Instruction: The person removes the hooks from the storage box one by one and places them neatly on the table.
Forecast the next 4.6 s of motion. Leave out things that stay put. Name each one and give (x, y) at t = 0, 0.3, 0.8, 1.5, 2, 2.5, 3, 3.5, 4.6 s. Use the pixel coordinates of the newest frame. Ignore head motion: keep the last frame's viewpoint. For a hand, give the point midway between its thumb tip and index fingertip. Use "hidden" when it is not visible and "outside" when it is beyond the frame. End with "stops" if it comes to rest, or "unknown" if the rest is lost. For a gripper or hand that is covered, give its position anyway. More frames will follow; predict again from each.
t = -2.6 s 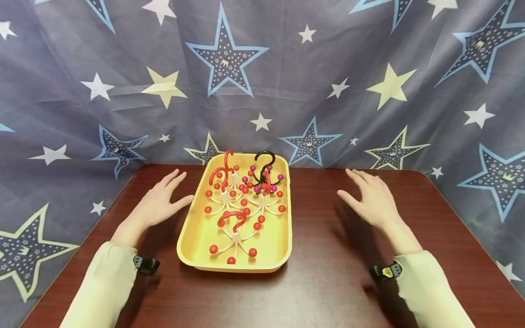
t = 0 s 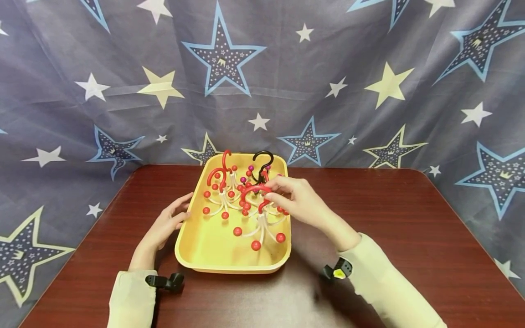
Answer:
red and white multi-prong hook: (262, 217) (283, 206) (309, 191) (316, 180) stops
right hand: (259, 194) (282, 183) (309, 168) (317, 161) (316, 162) (317, 157) (283, 160) (255, 178) (267, 163)

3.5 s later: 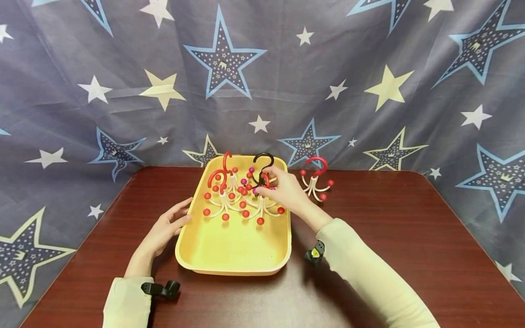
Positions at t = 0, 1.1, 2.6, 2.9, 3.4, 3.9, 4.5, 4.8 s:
red and white multi-prong hook: (262, 199) (267, 192) (343, 182) (348, 181) (354, 179) (350, 182) stops
right hand: (255, 180) (267, 165) (344, 156) (351, 155) (358, 154) (353, 159) (344, 150) (316, 149)

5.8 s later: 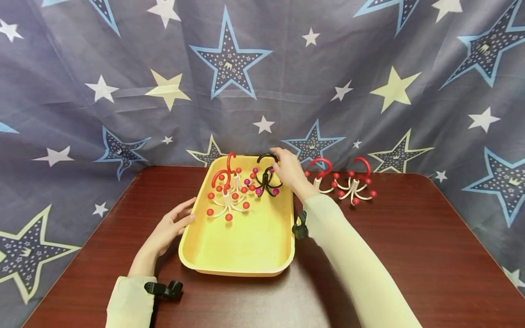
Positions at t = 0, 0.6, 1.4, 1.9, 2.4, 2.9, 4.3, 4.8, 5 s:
black multi-prong hook with purple balls: (266, 179) (266, 179) (273, 172) (290, 176) (316, 194) (321, 206) stops
right hand: (267, 155) (264, 157) (275, 149) (296, 151) (323, 167) (326, 182) (265, 169) (231, 169) (225, 170)

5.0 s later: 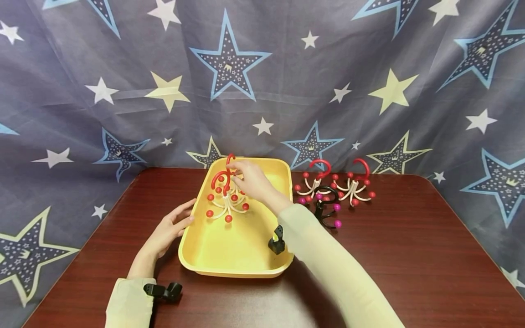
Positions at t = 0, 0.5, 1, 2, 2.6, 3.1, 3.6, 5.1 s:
red and white multi-prong hook: (226, 199) (227, 198) (227, 198) (272, 179) (339, 178) (368, 191) (370, 203) (364, 212)
right hand: (225, 172) (221, 176) (221, 175) (272, 148) (346, 145) (376, 162) (378, 178) (315, 162)

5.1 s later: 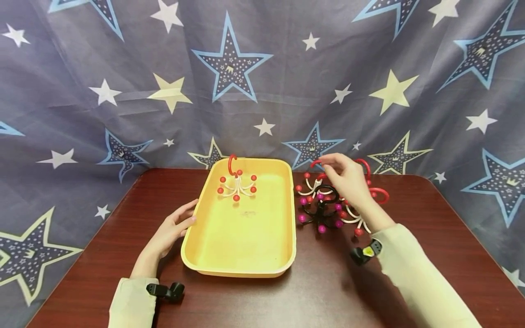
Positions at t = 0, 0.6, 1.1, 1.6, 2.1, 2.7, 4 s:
red and white multi-prong hook: (238, 182) (238, 182) (238, 182) (237, 182) (238, 181) (240, 182) (317, 218)
right hand: (316, 162) (255, 162) (230, 164) (225, 165) (231, 166) (241, 165) (327, 195)

